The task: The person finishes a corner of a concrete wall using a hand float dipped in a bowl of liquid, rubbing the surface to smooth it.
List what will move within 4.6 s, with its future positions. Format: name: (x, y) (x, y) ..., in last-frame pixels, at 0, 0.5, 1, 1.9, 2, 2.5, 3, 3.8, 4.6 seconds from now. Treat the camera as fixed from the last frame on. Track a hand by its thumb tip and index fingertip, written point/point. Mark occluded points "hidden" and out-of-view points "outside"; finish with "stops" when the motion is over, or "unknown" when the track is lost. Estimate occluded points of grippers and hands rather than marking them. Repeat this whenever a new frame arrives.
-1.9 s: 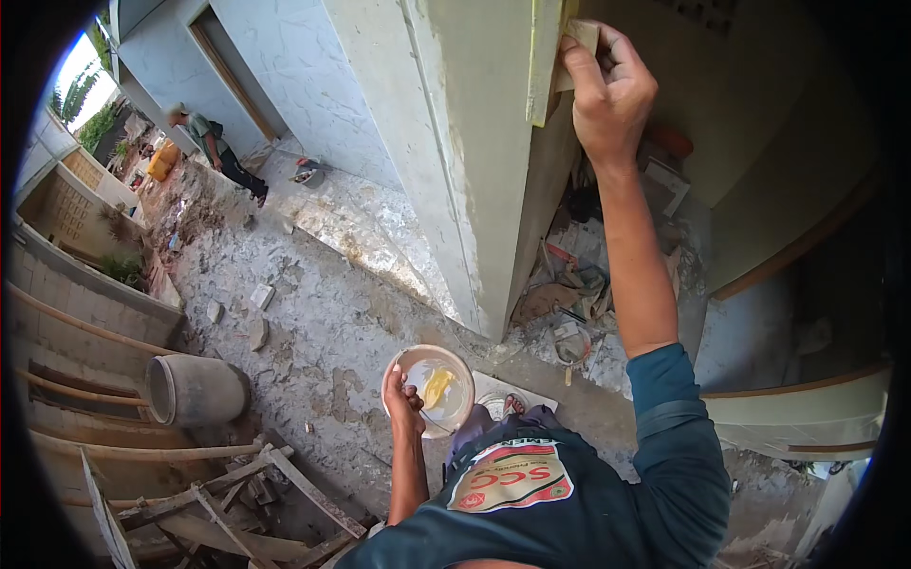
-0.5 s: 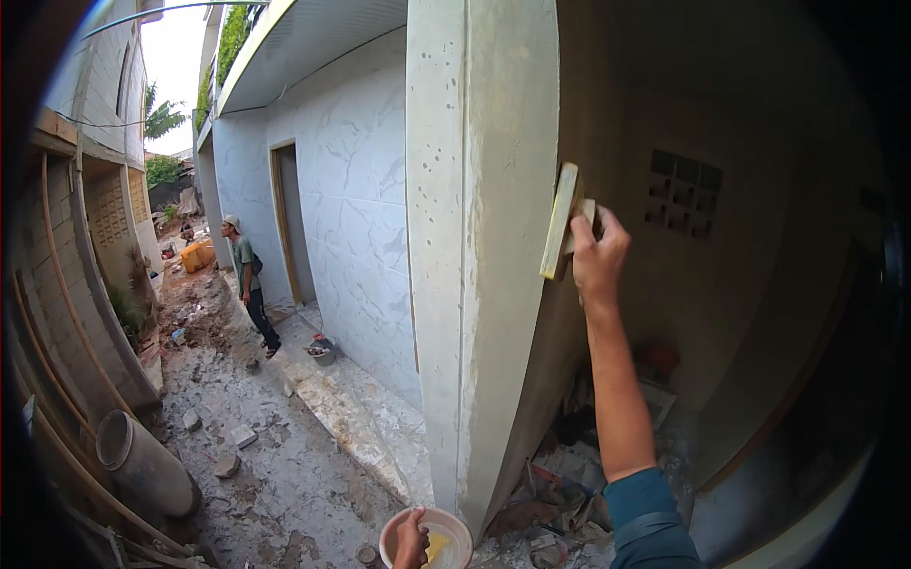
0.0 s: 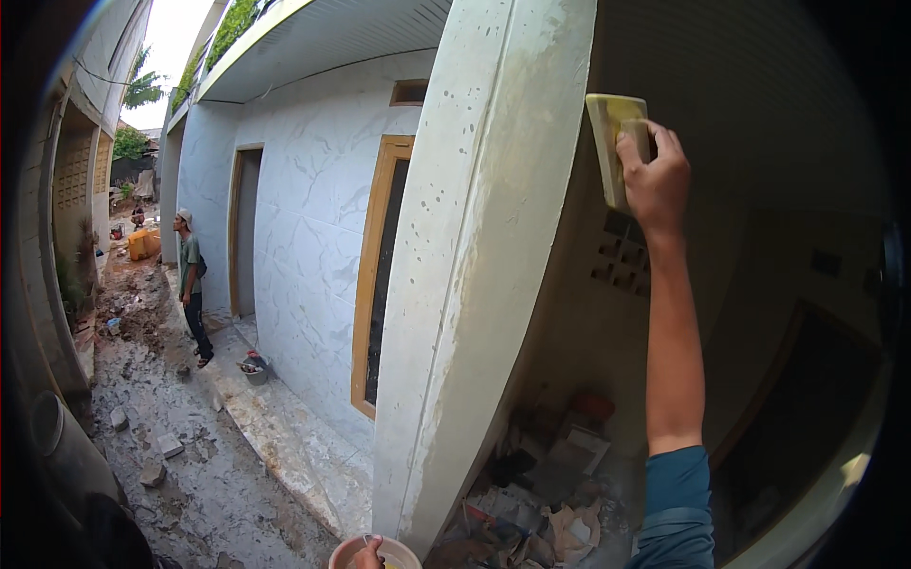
yellow hand float: (618, 145) (480, 364) (567, 160) (603, 165) (569, 247) (504, 471) (482, 416) (443, 533) (453, 502)
pink plastic bucket with wire handle and sponge inside: (374, 558) outside outside outside outside outside outside outside outside
left hand: (373, 540)/(379, 564) (381, 540)/(386, 551) (376, 547)/(380, 557) (352, 548)/(355, 557) (342, 551)/(345, 559) (340, 555)/(338, 555) outside outside outside
right hand: (628, 129)/(640, 120) (495, 375)/(492, 366) (573, 155)/(584, 132) (612, 158)/(609, 162) (584, 238)/(574, 243) (515, 466)/(512, 461) (486, 426)/(484, 406) (444, 541)/(445, 526) (451, 507)/(439, 498)

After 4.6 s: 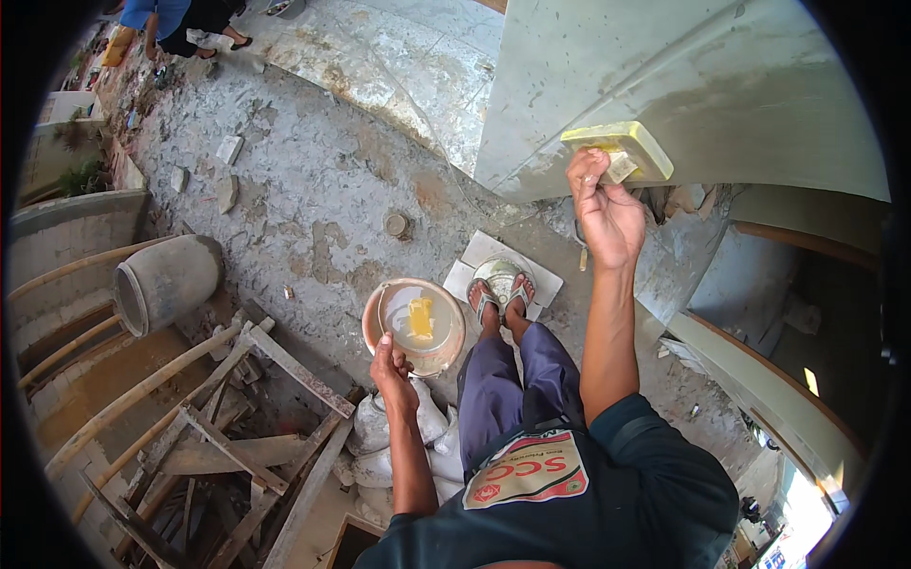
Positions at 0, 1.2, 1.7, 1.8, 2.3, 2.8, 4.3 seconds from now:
yellow hand float: (618, 152) (552, 184) (554, 251) (565, 262) (602, 254) (700, 235) hidden
pink plastic bucket with wire handle and sponge inside: (413, 327) (422, 331) (424, 334) (431, 330) (472, 291) (552, 215) (416, 286)
left hand: (382, 332)/(393, 327) (390, 351)/(400, 346) (406, 335)/(412, 337) (420, 323)/(423, 328) (492, 220)/(499, 239) (517, 210)/(524, 231) (342, 227)/(361, 245)
right hand: (613, 160)/(595, 138) (547, 187)/(540, 177) (556, 250)/(551, 245) (571, 261)/(563, 258) (542, 232)/(540, 206) (712, 224)/(686, 176) unknown

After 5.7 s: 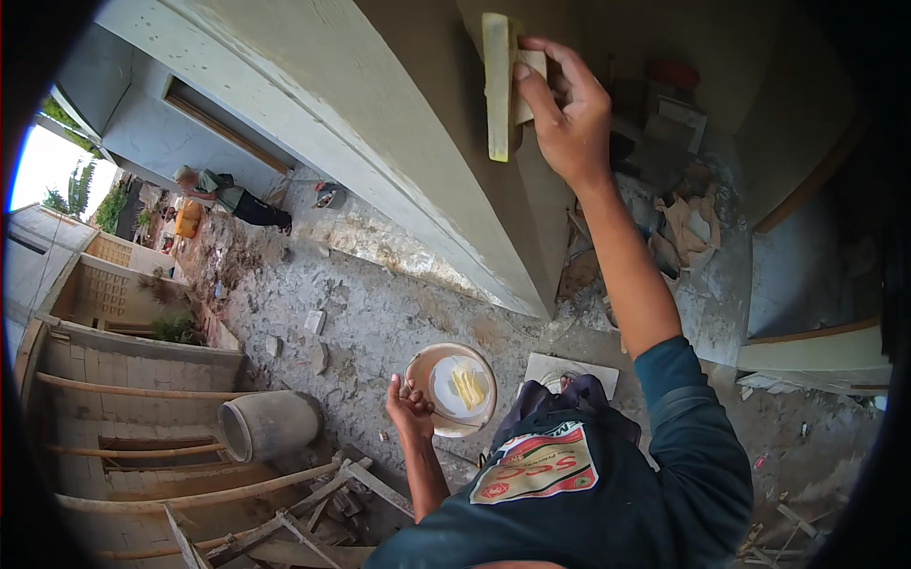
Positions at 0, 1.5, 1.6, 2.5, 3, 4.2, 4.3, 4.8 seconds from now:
yellow hand float: (503, 87) (516, 72) (536, 69) (478, 191) (535, 272) (542, 307) (538, 320) (553, 182)
pink plastic bucket with wire handle and sponge inside: (450, 390) (464, 387) (464, 385) (458, 408) (465, 423) (470, 426) (467, 433) (474, 412)
left hand: (391, 371)/(411, 378) (407, 369)/(429, 375) (408, 367)/(429, 373) (431, 393)/(445, 393) (437, 421)/(452, 422) (449, 445)/(460, 440) (448, 444)/(459, 441) (452, 400)/(462, 401)
right hand: (523, 66)/(524, 43) (555, 26)/(532, 20) (575, 25)/(551, 14) (491, 192)/(474, 157) (544, 273)/(536, 257) (548, 311)/(542, 299) (545, 316)/(540, 303) (593, 156)/(525, 112)

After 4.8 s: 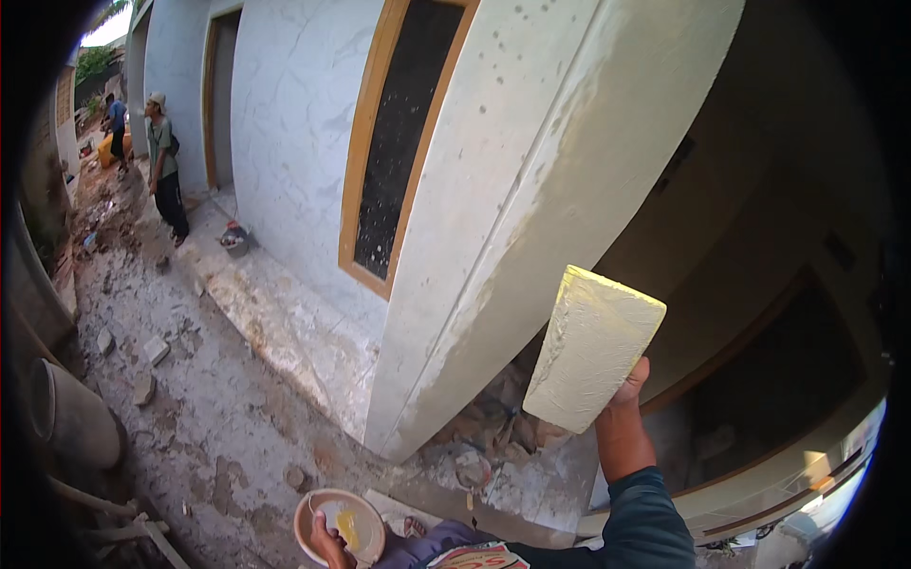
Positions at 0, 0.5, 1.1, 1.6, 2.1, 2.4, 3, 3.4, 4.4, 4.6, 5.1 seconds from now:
yellow hand float: (592, 349) hidden hidden (578, 124) outside (548, 219) (572, 131) (538, 256) (405, 453) (424, 441) (496, 387)
pink plastic bucket with wire handle and sponge inside: (339, 529) hidden hidden (345, 452) (348, 467) (344, 463) (339, 496) (339, 506) (369, 490) (389, 482) (406, 431)
left hand: (317, 510)/(326, 515) (342, 448)/(350, 466) (346, 445)/(353, 465) (341, 446)/(348, 468) (339, 447)/(346, 470) (332, 455)/(339, 483) (328, 458)/(338, 468) (323, 466)/(332, 474) (375, 454)/(376, 463) (399, 446)/(398, 453) (380, 422)/(389, 441)

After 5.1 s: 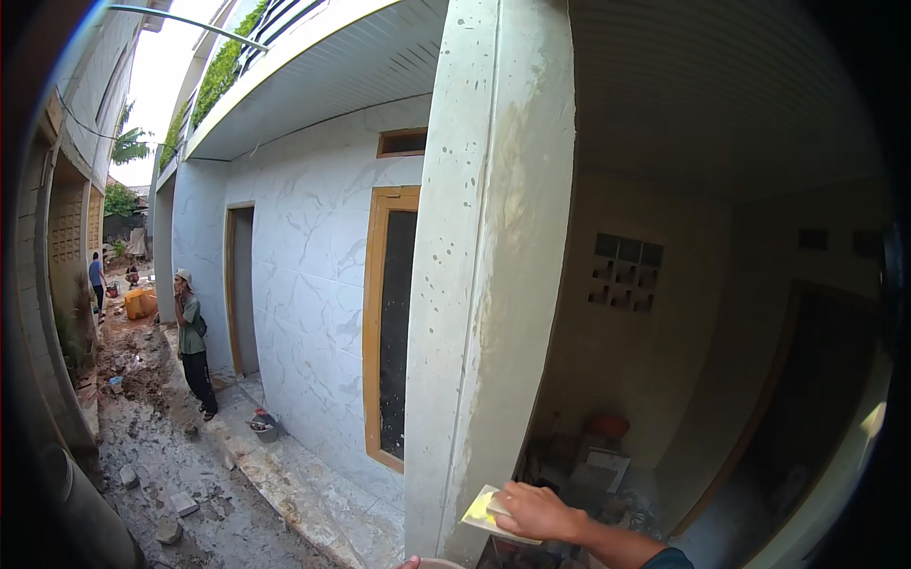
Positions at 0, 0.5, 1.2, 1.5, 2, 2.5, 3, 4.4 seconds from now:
yellow hand float: (498, 514) (554, 46) (539, 70) (495, 358) (546, 105) (462, 551) outside (600, 104)
pink plastic bucket with wire handle and sponge inside: (433, 565) outside outside outside outside outside outside hidden
left hand: (409, 559)/outside outside outside outside outside outside outside outside
right hand: (499, 513)/(500, 497) (555, 35)/(563, 29) (541, 58)/(547, 53) (513, 347)/(509, 340) (553, 109)/(558, 99) (462, 548)/(462, 536) outside (614, 94)/(613, 79)

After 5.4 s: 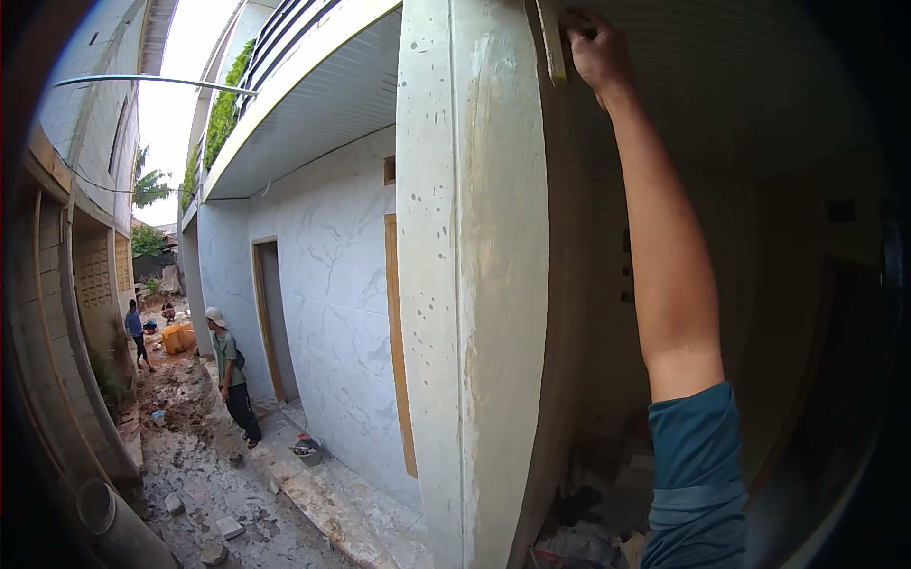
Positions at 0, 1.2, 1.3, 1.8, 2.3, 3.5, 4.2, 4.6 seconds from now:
yellow hand float: (554, 37) (558, 438) (566, 398) (552, 320) (569, 396) (519, 527) (574, 269) (534, 531)
right hand: (571, 31)/(568, 17) (568, 417)/(570, 405) (583, 381)/(585, 366) (566, 309)/(564, 298) (588, 385)/(588, 371) (531, 520)/(533, 510) (589, 251)/(585, 232) (541, 523)/(542, 513)

